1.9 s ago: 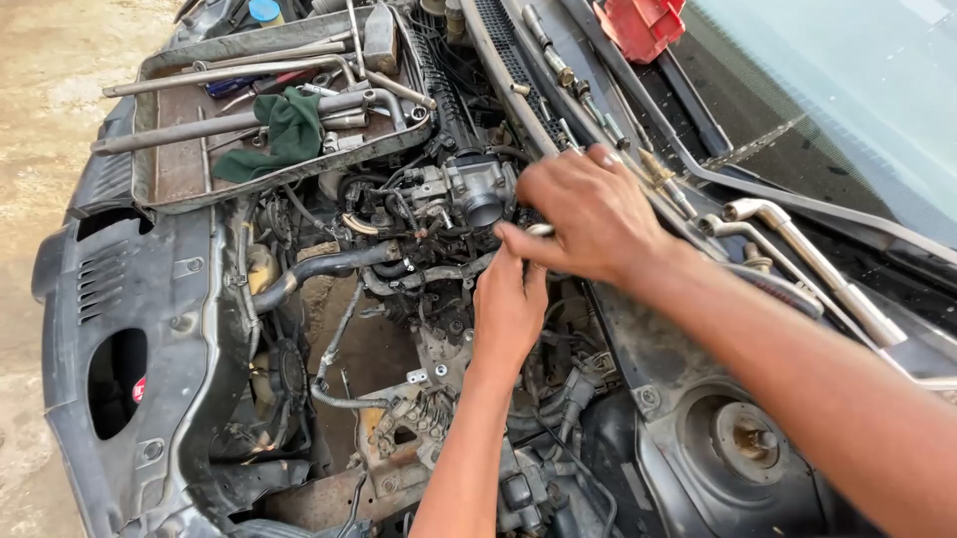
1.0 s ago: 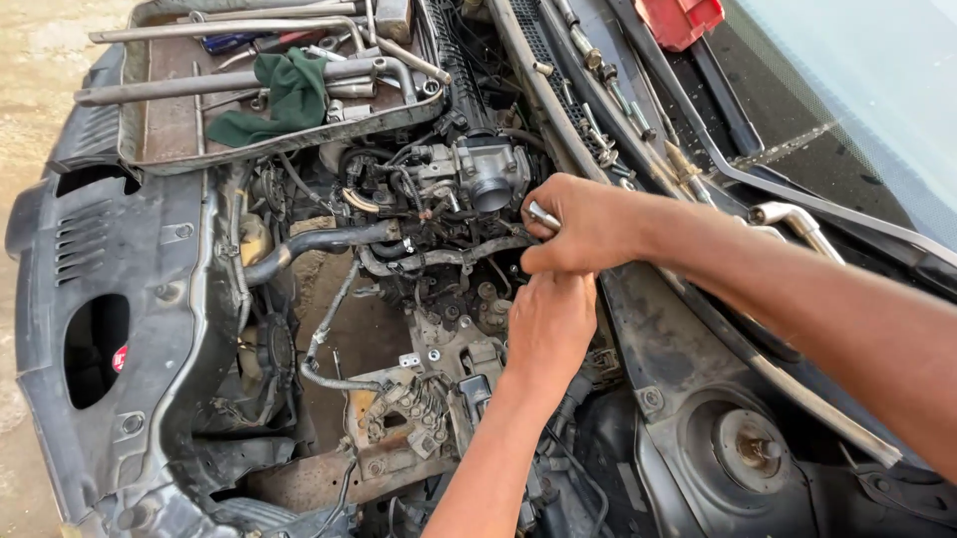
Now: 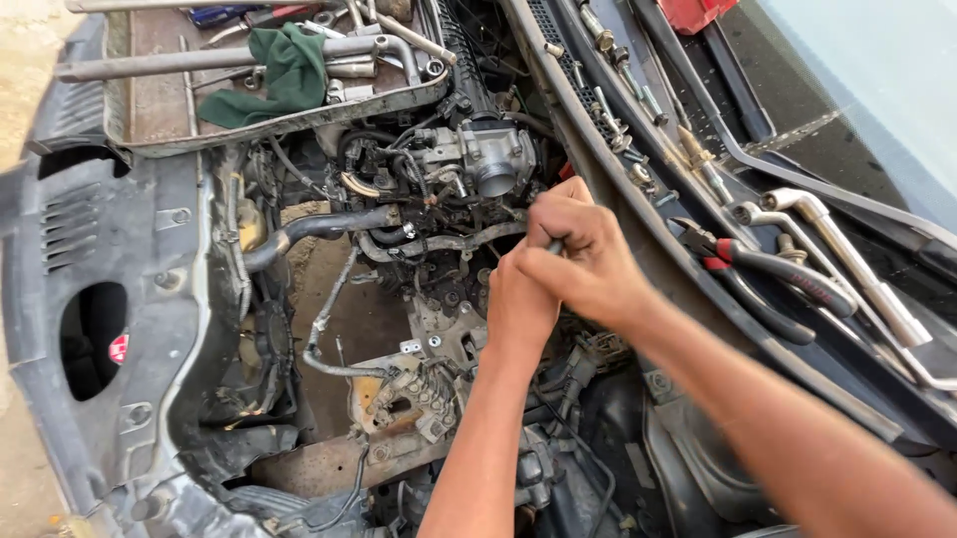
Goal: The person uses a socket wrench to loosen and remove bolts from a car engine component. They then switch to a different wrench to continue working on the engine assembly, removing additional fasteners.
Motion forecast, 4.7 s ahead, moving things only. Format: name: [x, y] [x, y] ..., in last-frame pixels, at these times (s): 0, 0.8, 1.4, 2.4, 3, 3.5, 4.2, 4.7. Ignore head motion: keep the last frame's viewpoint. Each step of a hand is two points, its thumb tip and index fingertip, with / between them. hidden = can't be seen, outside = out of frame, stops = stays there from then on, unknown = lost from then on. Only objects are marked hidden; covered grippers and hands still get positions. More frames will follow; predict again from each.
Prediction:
silver L-shaped socket wrench: [555, 247] [560, 219] [564, 196] hidden [573, 237] [567, 219] [562, 209] [523, 237]
left hand: [561, 247]/[561, 253] [568, 239]/[566, 213] [561, 211]/[559, 226] [590, 238]/[573, 231] [589, 237]/[581, 256] [576, 232]/[577, 233] [573, 238]/[552, 200] [569, 242]/[564, 251]
right hand: [517, 253]/[548, 271] [558, 227]/[564, 219] [619, 187]/[637, 190] [549, 286]/[581, 283] [608, 191]/[583, 207] [544, 222]/[614, 243] [587, 151]/[601, 163] [512, 244]/[539, 229]

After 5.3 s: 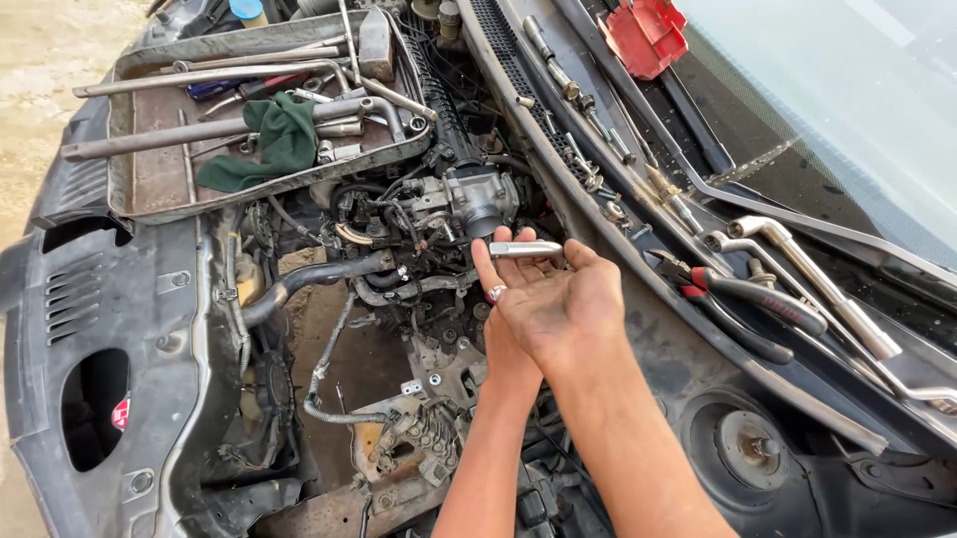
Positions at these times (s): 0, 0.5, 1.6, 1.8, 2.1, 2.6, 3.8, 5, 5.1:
silver L-shaped socket wrench: [517, 250] [589, 300] [549, 243] [553, 248] [558, 210] hidden hidden hidden hidden
left hand: [559, 291]/[544, 278] [571, 281]/[566, 273] [544, 270]/[548, 280] [562, 271]/[553, 282] [591, 284]/[574, 279] [569, 280]/[577, 271] [564, 288]/[563, 320] [577, 263]/[576, 276] [581, 263]/[581, 275]
right hand: [574, 253]/[538, 250] [548, 283]/[574, 283] [599, 223]/[586, 242] [584, 215]/[606, 227] [535, 239]/[538, 237] [513, 238]/[543, 235] [482, 245]/[550, 251] [537, 266]/[562, 261] [558, 290]/[569, 292]

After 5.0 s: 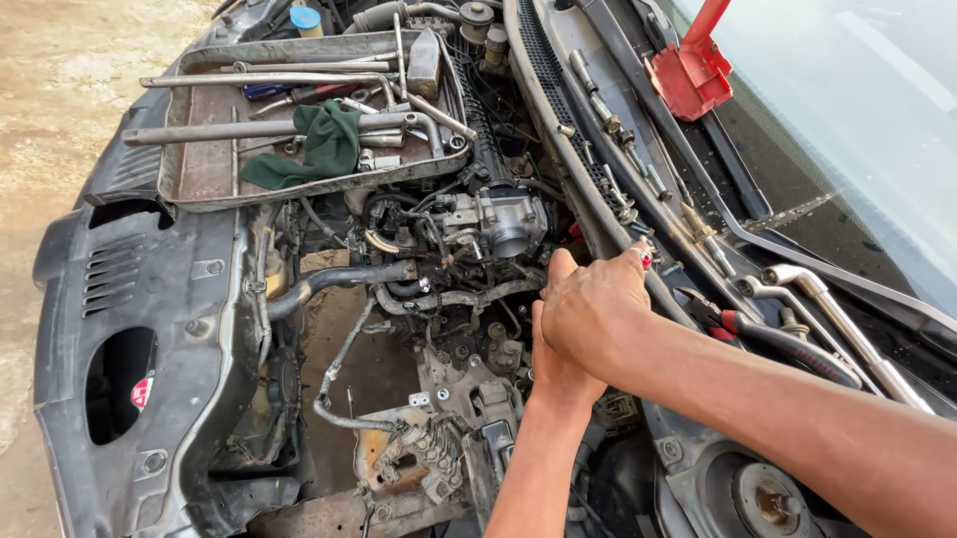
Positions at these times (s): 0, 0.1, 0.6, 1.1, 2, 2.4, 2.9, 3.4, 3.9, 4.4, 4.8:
silver L-shaped socket wrench: hidden hidden hidden [558, 318] [586, 320] [589, 301] [585, 304] [599, 267] [573, 255] hidden hidden
left hand: [590, 300]/[588, 313] [593, 301]/[593, 313] [592, 307]/[592, 309] [569, 325]/[587, 308] [583, 330]/[587, 348] [583, 319]/[586, 326] [576, 322]/[579, 313] [597, 345]/[586, 320] [589, 335]/[593, 304] [565, 340]/[569, 329] [656, 236]/[652, 237]
right hand: [550, 299]/[575, 297] [568, 325]/[578, 327] [499, 289]/[550, 288] [625, 296]/[567, 306] [592, 328]/[615, 336] [589, 323]/[611, 266] [619, 278]/[634, 291] [573, 304]/[595, 297] [568, 275]/[589, 265] [535, 229]/[558, 267] [568, 257]/[578, 276]

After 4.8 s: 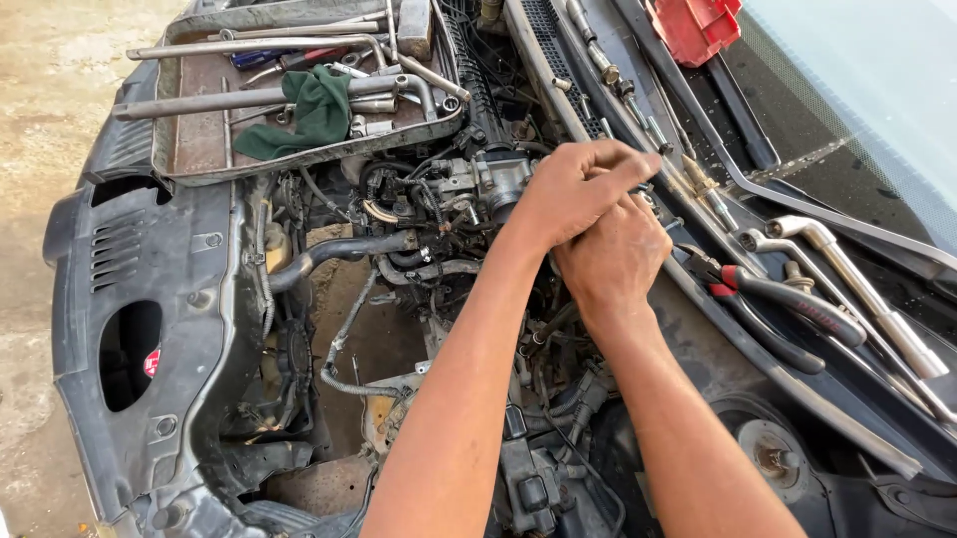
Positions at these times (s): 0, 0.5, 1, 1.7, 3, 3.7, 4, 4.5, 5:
silver L-shaped socket wrench: hidden hidden [568, 216] [571, 228] [612, 220] hidden hidden hidden hidden
left hand: [659, 166]/[656, 170] [574, 211]/[591, 192] [548, 149]/[606, 168] [564, 210]/[601, 230] [580, 166]/[624, 230] [608, 212]/[621, 248] [627, 235]/[631, 257] [631, 259]/[630, 260] [591, 226]/[613, 262]
right hand: [570, 197]/[581, 218] [547, 260]/[578, 269] [571, 196]/[589, 210] [623, 227]/[598, 221] [585, 235]/[598, 252] [575, 194]/[610, 200] [578, 206]/[608, 199] [593, 203]/[625, 215] [589, 235]/[626, 235]

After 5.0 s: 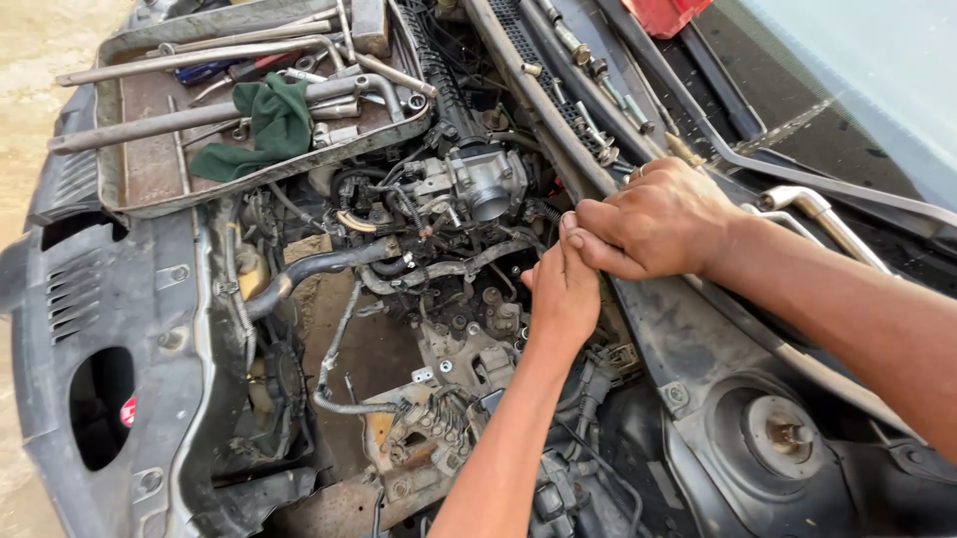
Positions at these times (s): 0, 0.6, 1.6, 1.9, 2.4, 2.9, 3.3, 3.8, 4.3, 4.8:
silver L-shaped socket wrench: hidden [571, 220] [523, 236] [509, 240] [532, 239] [553, 239] [570, 238] [558, 225] [564, 221] hidden
left hand: [576, 226]/[603, 259] [536, 217]/[564, 231] [567, 275]/[583, 273] [554, 270]/[565, 261] [552, 280]/[545, 258] [566, 284]/[538, 268] [561, 272]/[560, 255] [555, 263]/[550, 267] [553, 273]/[551, 260] [547, 288]/[552, 313]
right hand: [578, 239]/[616, 233] [590, 200]/[597, 200] [515, 239]/[545, 245] [473, 262]/[507, 243] [535, 290]/[600, 309] [515, 248]/[552, 241] [553, 253]/[595, 227] [619, 196]/[617, 193] [542, 183]/[562, 195] [491, 248]/[526, 223]

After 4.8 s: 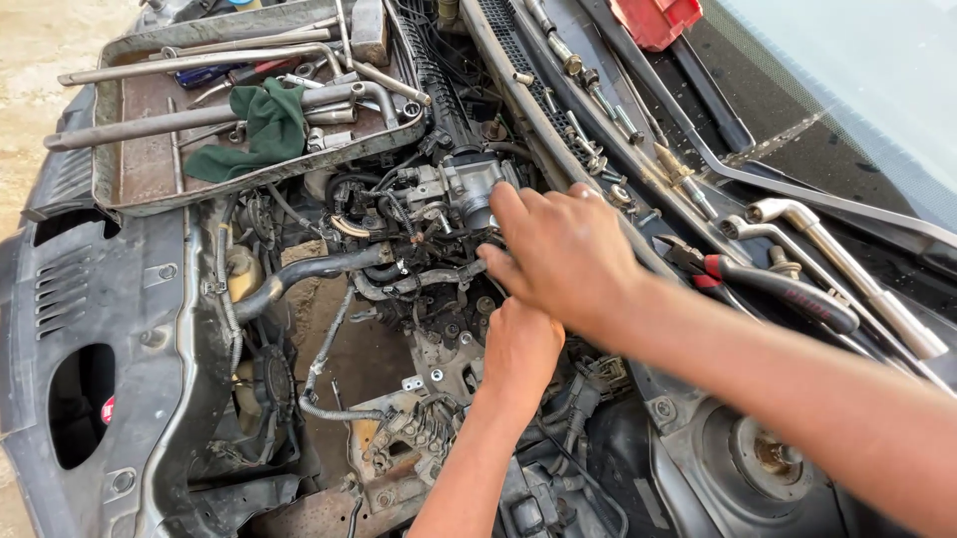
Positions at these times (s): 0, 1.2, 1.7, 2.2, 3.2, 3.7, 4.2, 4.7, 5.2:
silver L-shaped socket wrench: hidden [587, 271] [589, 257] [591, 244] [542, 236] [586, 240] hidden hidden hidden
left hand: [540, 296]/[545, 322] [552, 308]/[541, 274] [584, 305]/[562, 323] [571, 287]/[568, 279] [574, 303]/[563, 305] [565, 322]/[556, 319] [574, 321]/[560, 323] [545, 317]/[547, 325] [560, 304]/[547, 308]
right hand: [479, 251]/[516, 227] [553, 366]/[574, 345] [534, 263]/[589, 253] [548, 250]/[593, 230] [511, 267]/[532, 248] [516, 334]/[568, 314] [577, 363]/[602, 359] [499, 291]/[556, 276] [547, 276]/[588, 263]

